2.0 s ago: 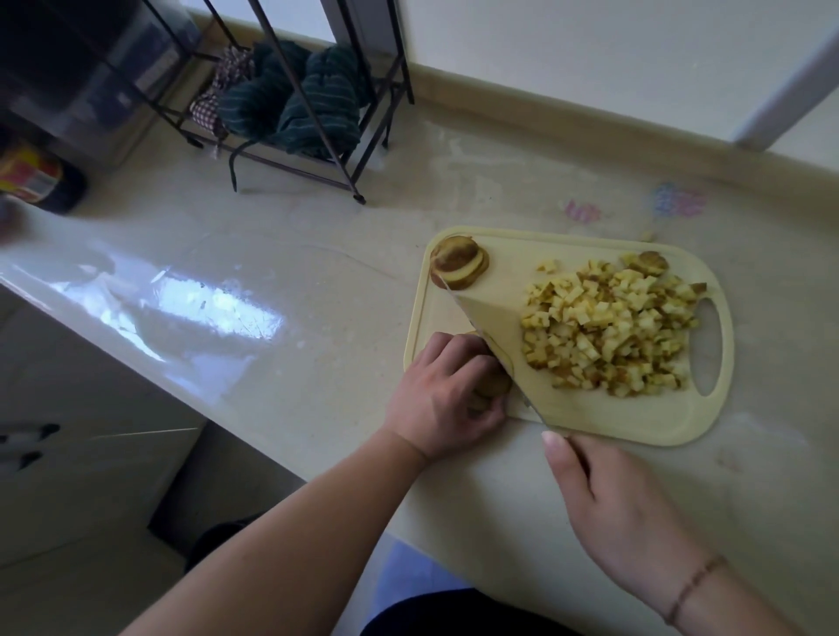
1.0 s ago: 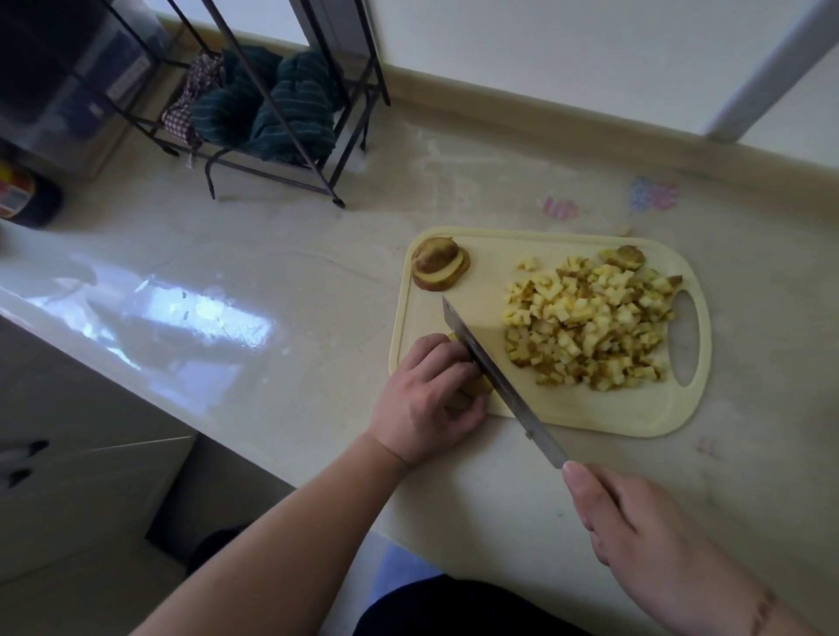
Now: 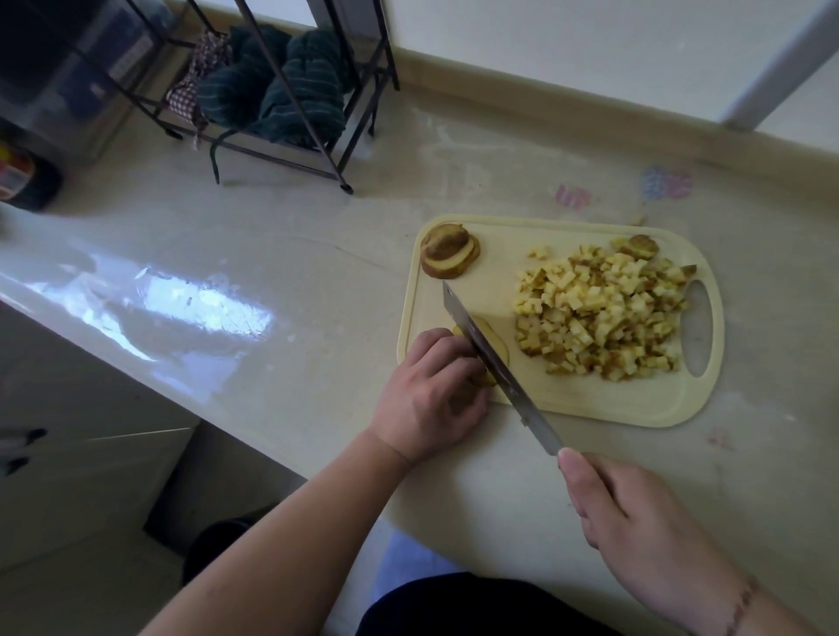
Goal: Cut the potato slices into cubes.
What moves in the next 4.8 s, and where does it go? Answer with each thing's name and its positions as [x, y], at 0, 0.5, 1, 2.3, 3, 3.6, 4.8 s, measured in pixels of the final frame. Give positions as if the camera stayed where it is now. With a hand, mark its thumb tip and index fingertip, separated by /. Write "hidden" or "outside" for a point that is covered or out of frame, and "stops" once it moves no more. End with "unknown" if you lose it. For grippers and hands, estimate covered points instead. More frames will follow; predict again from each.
cleaver with wooden handle: [514, 388] [493, 363] [498, 367] [487, 367] [494, 381] [480, 378] [607, 390]
left hand: [482, 378]/[473, 363] [482, 378]/[477, 368] [476, 378]/[470, 370] [477, 378]/[469, 374] [469, 381]/[466, 379] [464, 380]/[466, 375] [487, 373]/[483, 325]
right hand: [568, 456]/[595, 509] [538, 417]/[561, 478] [551, 434]/[571, 489] [534, 421]/[567, 479] [549, 445]/[577, 495] [522, 422]/[556, 485] [667, 458]/[674, 540]

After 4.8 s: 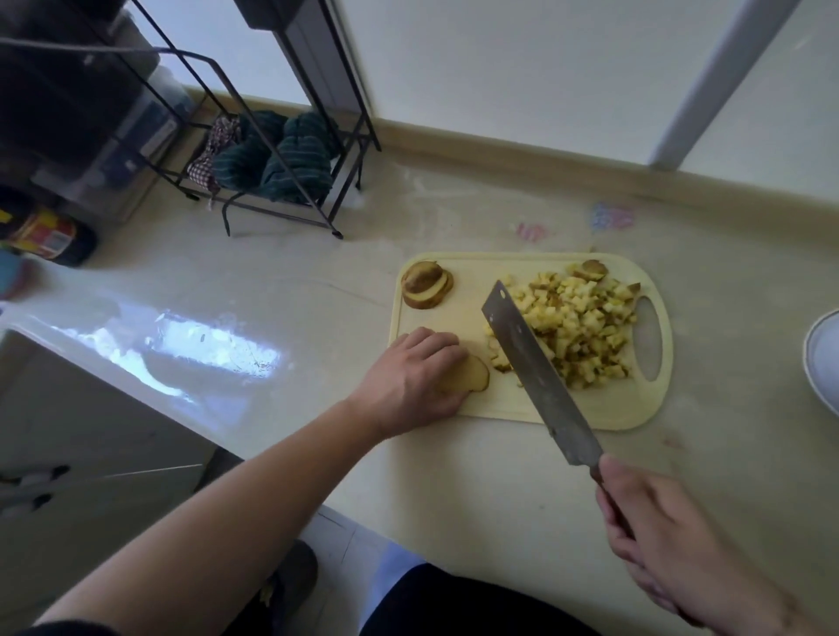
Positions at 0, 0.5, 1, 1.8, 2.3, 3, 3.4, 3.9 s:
cleaver with wooden handle: [551, 393] [486, 377] [482, 376] [468, 364] [478, 384] [470, 376] [472, 384] [477, 405]
potato chunk: [463, 374] [445, 368] [448, 370] stops
left hand: [463, 390]/[459, 347] [457, 382]/[438, 353] [464, 377]/[444, 350] [457, 368]/[457, 362] [450, 373]/[447, 371] [453, 375]/[452, 370] [445, 381]/[440, 378] [446, 378]/[445, 373]
right hand: [595, 446]/[615, 523] [517, 432]/[543, 483] [516, 430]/[543, 477] [501, 409]/[525, 464] [514, 434]/[535, 478] [506, 412]/[532, 471] [514, 433]/[544, 488] [518, 459]/[546, 513]

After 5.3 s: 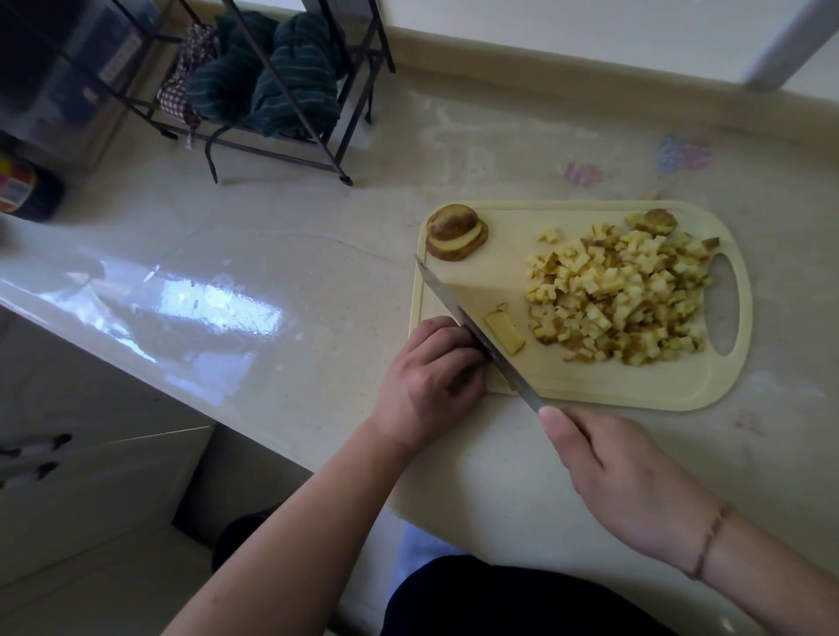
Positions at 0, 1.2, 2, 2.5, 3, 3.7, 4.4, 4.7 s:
cleaver with wooden handle: [498, 357] [505, 371] [535, 359] [527, 355] [505, 351] [502, 338] [507, 365] [515, 381]
potato chunk: [480, 354] [470, 355] [460, 351] [468, 340] [475, 337] [480, 337] [471, 341] [471, 341]
left hand: [476, 353]/[475, 351] [464, 353]/[462, 354] [457, 366]/[446, 362] [469, 345]/[454, 342] [466, 336]/[462, 340] [469, 337]/[469, 337] [461, 340]/[460, 341] [458, 339]/[459, 341]
right hand: [549, 403]/[583, 465] [564, 424]/[595, 481] [599, 410]/[639, 470] [585, 409]/[624, 465] [562, 411]/[598, 452] [561, 380]/[597, 443] [567, 424]/[601, 465] [579, 448]/[609, 486]

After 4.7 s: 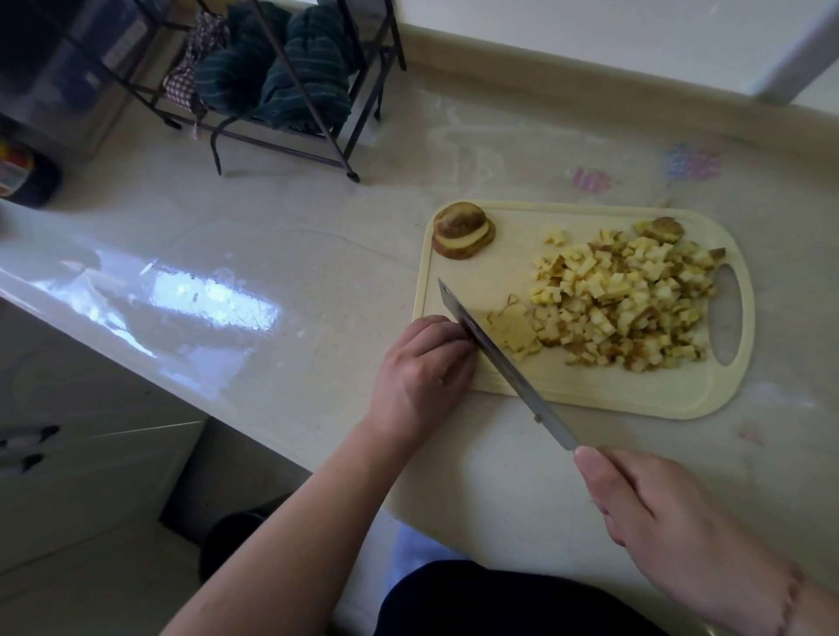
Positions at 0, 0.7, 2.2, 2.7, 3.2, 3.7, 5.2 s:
cleaver with wooden handle: [522, 386] [523, 361] [595, 310] [594, 330] [608, 304] [525, 416] [556, 315]
potato slice stack with brown skin cap: [463, 228] [463, 228] [463, 228] [463, 228] [463, 228] [476, 236] [460, 292]
left hand: [462, 341]/[463, 344] [470, 350]/[467, 342] [492, 287]/[499, 261] [635, 345]/[609, 320] [402, 167]/[413, 146] [471, 257]/[498, 214] [475, 307]/[468, 265]
right hand: [588, 455]/[613, 493] [570, 416]/[604, 478] [648, 418]/[694, 450] [613, 400]/[644, 384] [682, 391]/[681, 453] [616, 534]/[619, 507] [591, 377]/[572, 441]

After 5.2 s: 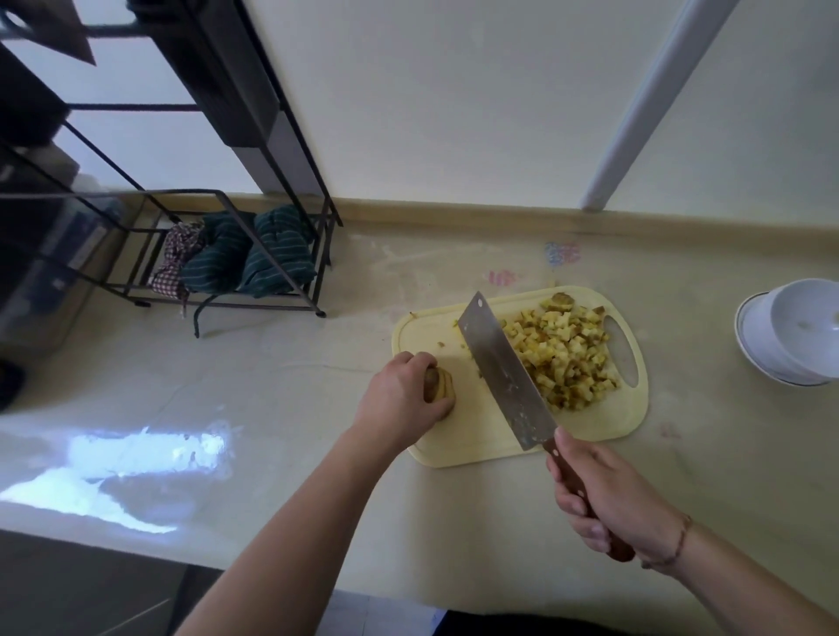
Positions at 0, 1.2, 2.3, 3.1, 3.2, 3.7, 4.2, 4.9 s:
cleaver with wooden handle: [514, 388] [535, 390] [542, 415] [581, 405] [580, 404] [583, 415] [593, 424] [601, 402]
potato slice stack with brown skin cap: [434, 384] [432, 338] [424, 334] stops
left hand: [450, 394]/[434, 361] [445, 349]/[452, 325] [488, 391]/[493, 380] [491, 349]/[496, 341] [486, 345]/[499, 334] [501, 343]/[478, 345] [541, 351]/[506, 342] [440, 353]/[437, 336]
right hand: [552, 428]/[555, 479] [577, 438]/[572, 490] [569, 463]/[579, 440] [618, 444]/[620, 424] [616, 443]/[618, 423] [620, 454]/[622, 432] [625, 460]/[627, 434] [662, 451]/[655, 478]

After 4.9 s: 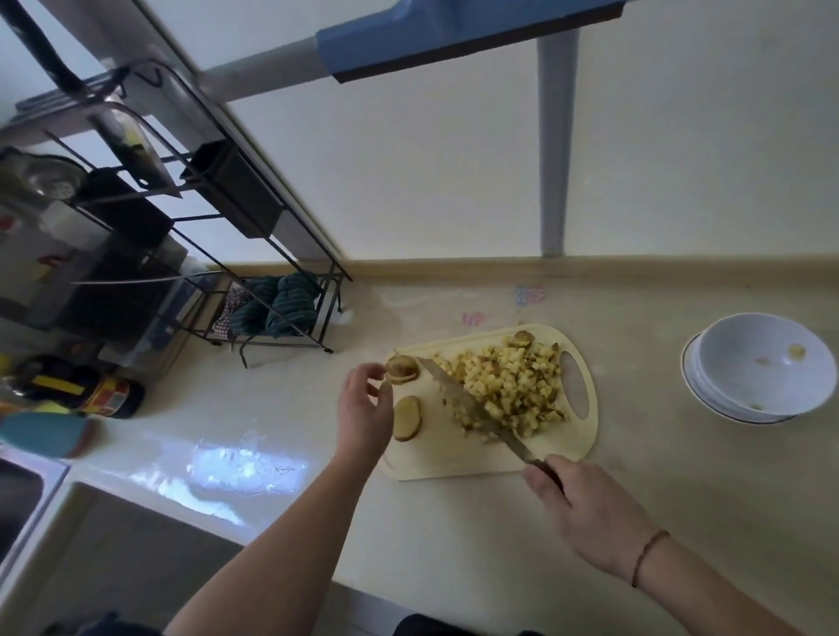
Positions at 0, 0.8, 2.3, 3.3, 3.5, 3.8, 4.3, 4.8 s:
cleaver with wooden handle: [490, 422] [439, 450] [428, 439] [422, 436] [419, 445] [427, 453] [419, 438] [420, 454]
oval yellow potato slices: [406, 417] [422, 439] [425, 440] [421, 441] [419, 442] [419, 441] [419, 444] [417, 447]
left hand: [390, 382]/[388, 369] [430, 462]/[409, 421] [421, 453]/[423, 440] [420, 452]/[419, 442] [418, 451]/[419, 447] [419, 450]/[421, 445] [415, 454]/[415, 451] [413, 452]/[416, 452]
right hand: [525, 464]/[545, 495] [465, 487]/[487, 526] [447, 470]/[467, 504] [445, 468]/[475, 513] [441, 479]/[472, 518] [449, 484]/[481, 527] [441, 471]/[475, 513] [445, 489]/[482, 530]

